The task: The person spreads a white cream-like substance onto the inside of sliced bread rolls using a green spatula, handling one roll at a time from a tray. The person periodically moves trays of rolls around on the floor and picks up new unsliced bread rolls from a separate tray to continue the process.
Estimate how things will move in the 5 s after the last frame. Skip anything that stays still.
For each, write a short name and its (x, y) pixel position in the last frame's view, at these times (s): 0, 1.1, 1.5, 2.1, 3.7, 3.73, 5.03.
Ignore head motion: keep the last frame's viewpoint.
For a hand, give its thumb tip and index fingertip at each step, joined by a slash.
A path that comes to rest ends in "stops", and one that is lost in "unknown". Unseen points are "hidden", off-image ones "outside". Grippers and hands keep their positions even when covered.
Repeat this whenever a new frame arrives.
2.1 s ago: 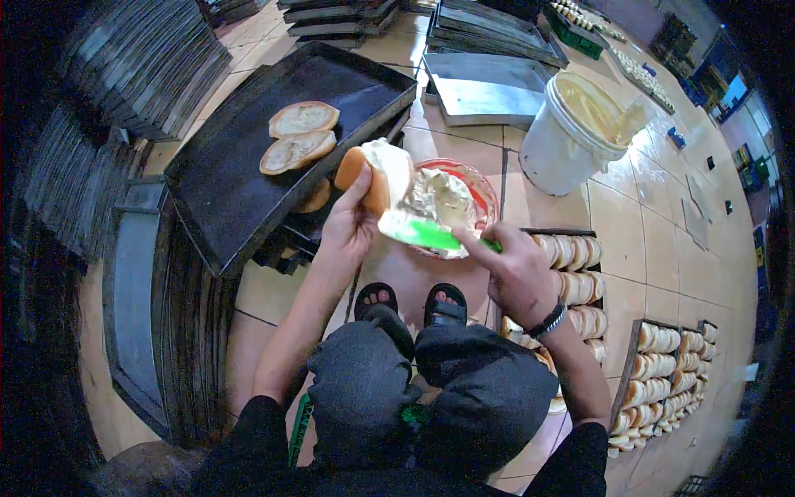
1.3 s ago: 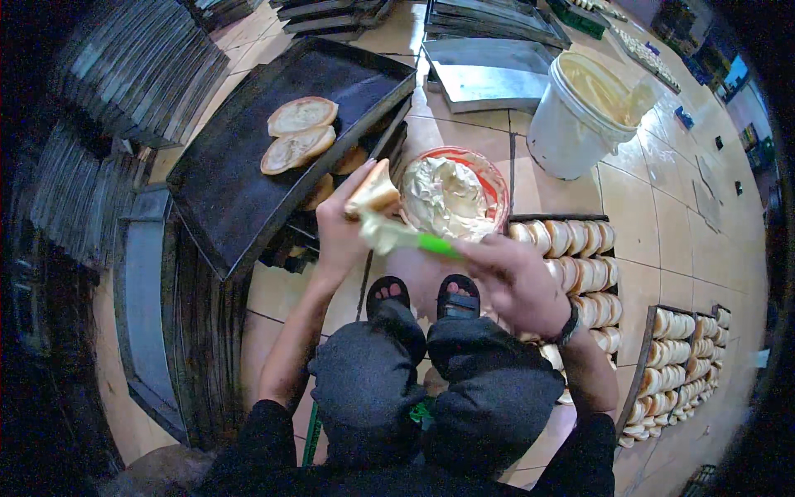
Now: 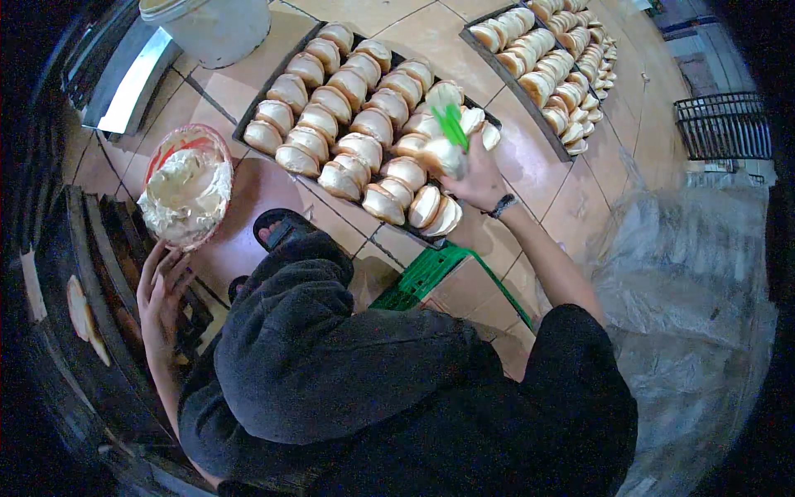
green plastic spatula: (452, 124) (447, 150) (454, 154) (444, 122) (53, 169) (47, 183) (162, 168)
sliced bread roll: (442, 157) (446, 175) (443, 174) hidden hidden hidden (341, 181)
sliced bread roll: (77, 304) (77, 304) (77, 304) (77, 304) (80, 211) (72, 222) (167, 342)
sliced bread roll: (96, 342) (96, 342) (96, 342) (96, 342) (101, 427) (100, 421) (82, 335)
left hand: (161, 277)/(164, 243) (164, 325)/(163, 295) (161, 335)/(162, 306) (156, 353)/(153, 320) (103, 466)/(96, 451) (102, 462)/(94, 447) (124, 395)/(118, 361)
right hand: (438, 177)/(460, 141) (449, 191)/(463, 166) (449, 190)/(463, 163) (399, 132)/(436, 137) (48, 240)/(55, 229) (42, 246)/(50, 235) (183, 156)/(175, 153)

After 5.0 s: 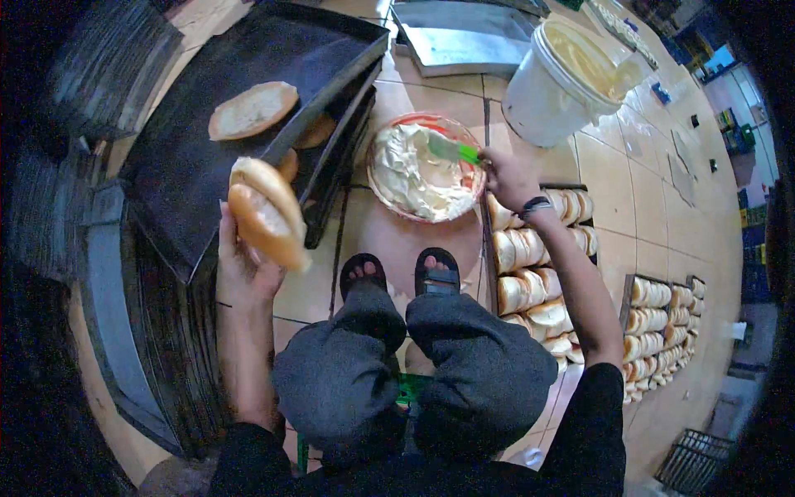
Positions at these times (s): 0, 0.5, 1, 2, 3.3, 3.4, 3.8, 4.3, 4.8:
green plastic spatula: (462, 152) (450, 206) (441, 195) (407, 237) (450, 143) (453, 160) (429, 181) (400, 202) (458, 240)
sliced bread roll: (267, 214) (308, 241) (364, 235) (355, 220) (340, 226) (357, 221) (366, 205) (351, 164) (332, 181)
left hand: (226, 207)/(262, 184) (251, 236)/(296, 209) (283, 217)/(345, 198) (299, 205)/(341, 190) (281, 225)/(322, 200) (292, 217)/(338, 195) (320, 194)/(352, 177) (316, 152)/(336, 140) (370, 199)/(326, 144)
right hand: (486, 171)/(481, 160) (464, 212)/(467, 209) (474, 207)/(461, 188) (472, 231)/(434, 218) (454, 167)/(452, 158) (459, 178)/(453, 164) (487, 186)/(458, 169) (463, 222)/(433, 196) (485, 270)/(476, 243)

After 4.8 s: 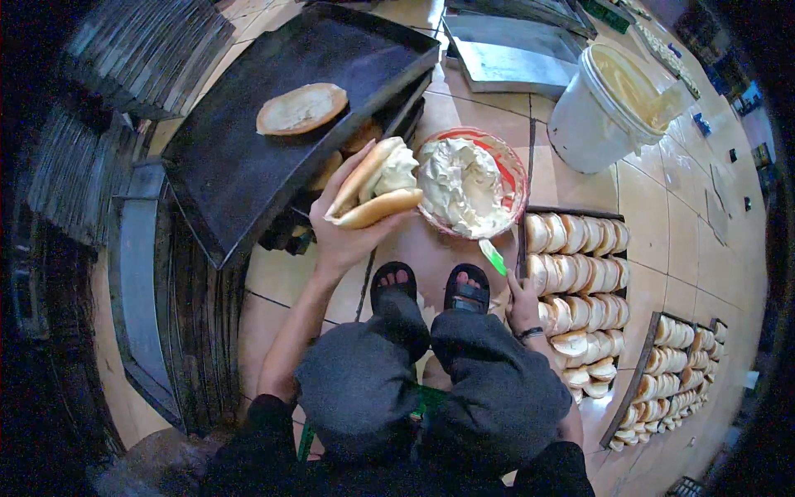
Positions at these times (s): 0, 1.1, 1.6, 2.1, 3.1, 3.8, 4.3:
green plastic spatula: (494, 258) (508, 252) (479, 222) (548, 174) (644, 314) (613, 298) (554, 163)
sliced bread roll: (375, 186) (412, 200) (424, 184) (478, 208) (606, 298) hidden hidden
sliced bread roll: (302, 109) (302, 109) (302, 109) (302, 109) (302, 109) (281, 115) (447, 215)
left hand: (410, 209)/(371, 150) (380, 184)/(399, 173) (415, 169)/(426, 165) (461, 224)/(466, 198) (227, 167)/(223, 142) (224, 134)/(228, 129) (415, 165)/(418, 157)
right hand: (518, 291)/(512, 264) (518, 288)/(518, 258) (519, 266)/(510, 238) (494, 246)/(539, 198) (622, 297)/(624, 317) (585, 285)/(598, 309) (519, 198)/(513, 182)

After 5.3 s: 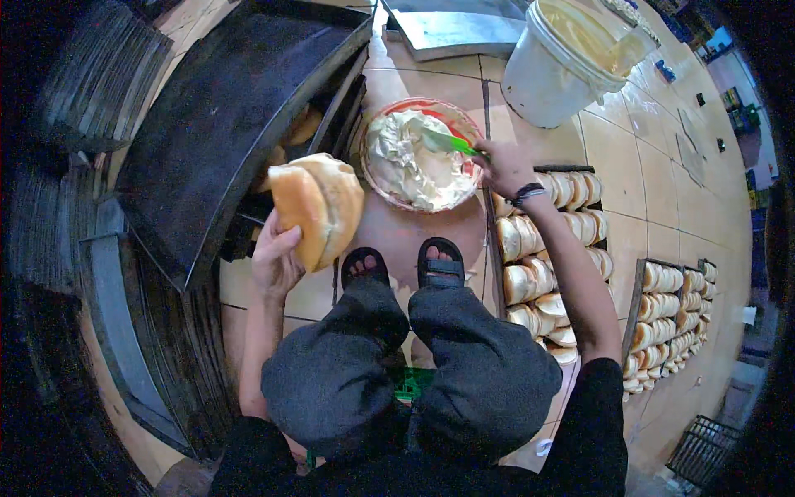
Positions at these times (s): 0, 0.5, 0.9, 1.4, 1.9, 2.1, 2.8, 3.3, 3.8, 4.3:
green plastic spatula: (460, 145) (435, 183) (442, 141) (459, 138) (456, 158) (480, 157) (486, 143) (481, 125) (449, 147) (446, 136)
sliced bread roll: (316, 209) (306, 201) (334, 204) (370, 201) (363, 178) (399, 191) (396, 169) (313, 193) (327, 194) (341, 202)
left hand: (297, 231)/(306, 196) (293, 225)/(311, 196) (287, 230)/(319, 195) (313, 199)/(347, 179) (330, 196)/(370, 171) (315, 186)/(376, 162) (350, 185)/(369, 170) (275, 200)/(295, 177) (284, 195)/(316, 177) (295, 209)/(329, 188)
right hand: (473, 155)/(473, 149) (438, 183)/(446, 187) (448, 155)/(446, 158) (485, 151)/(483, 141) (425, 188)/(439, 186) (419, 197)/(443, 178) (463, 184)/(468, 166) (489, 141)/(490, 142) (457, 152)/(457, 152) (453, 149)/(450, 150)

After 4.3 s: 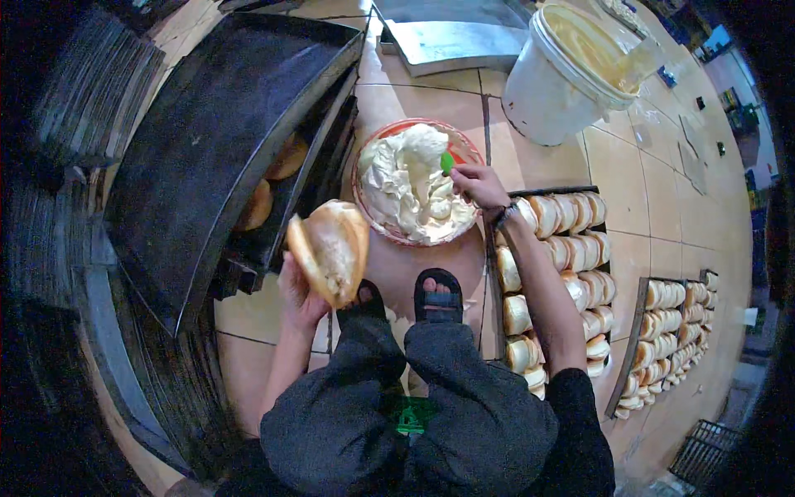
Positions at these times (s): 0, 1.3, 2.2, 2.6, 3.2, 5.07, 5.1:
green plastic spatula: (446, 162) (473, 204) (464, 206) (406, 231) (415, 218) (454, 230) (467, 218)
sliced bread roll: (329, 251) (303, 250) (324, 247) (324, 247) (326, 241) (338, 263) (344, 264)
left hand: (283, 253)/(319, 226) (271, 214)/(299, 189) (287, 227)/(317, 208) (298, 216)/(330, 193) (321, 209)/(338, 193) (362, 244)/(345, 208) (360, 237)/(350, 207)
right hand: (454, 176)/(450, 176) (499, 201)/(502, 198) (469, 229)/(463, 221) (462, 256)/(431, 228) (491, 243)/(453, 215) (477, 272)/(471, 251) (486, 258)/(482, 234)

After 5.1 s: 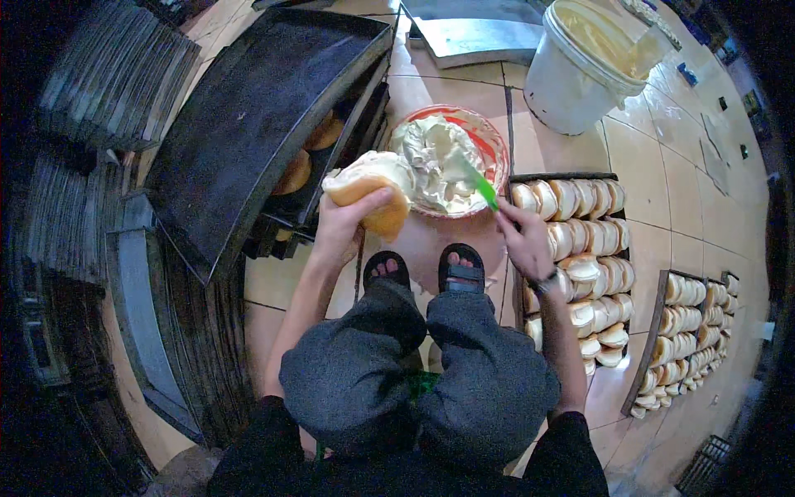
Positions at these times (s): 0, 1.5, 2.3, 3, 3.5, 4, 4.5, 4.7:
green plastic spatula: (482, 186) (545, 168) (652, 227) (486, 155) (395, 179) (376, 188) (338, 178) (341, 171)
sliced bread roll: (370, 193) (507, 225) (604, 229) (616, 229) stops
left hand: (385, 193)/(377, 170) (467, 223)/(477, 193) (299, 293)/(306, 269) (461, 200)/(474, 210) (404, 173)/(423, 194) (385, 185)/(412, 209) (338, 178)/(368, 194) (341, 173)/(367, 190)
right hand: (499, 223)/(496, 201) (491, 241)/(543, 201) (618, 215)/(632, 235) (468, 226)/(488, 207) (499, 317)/(501, 315) (505, 270)/(507, 265) (511, 171)/(519, 176) (514, 177)/(524, 178)

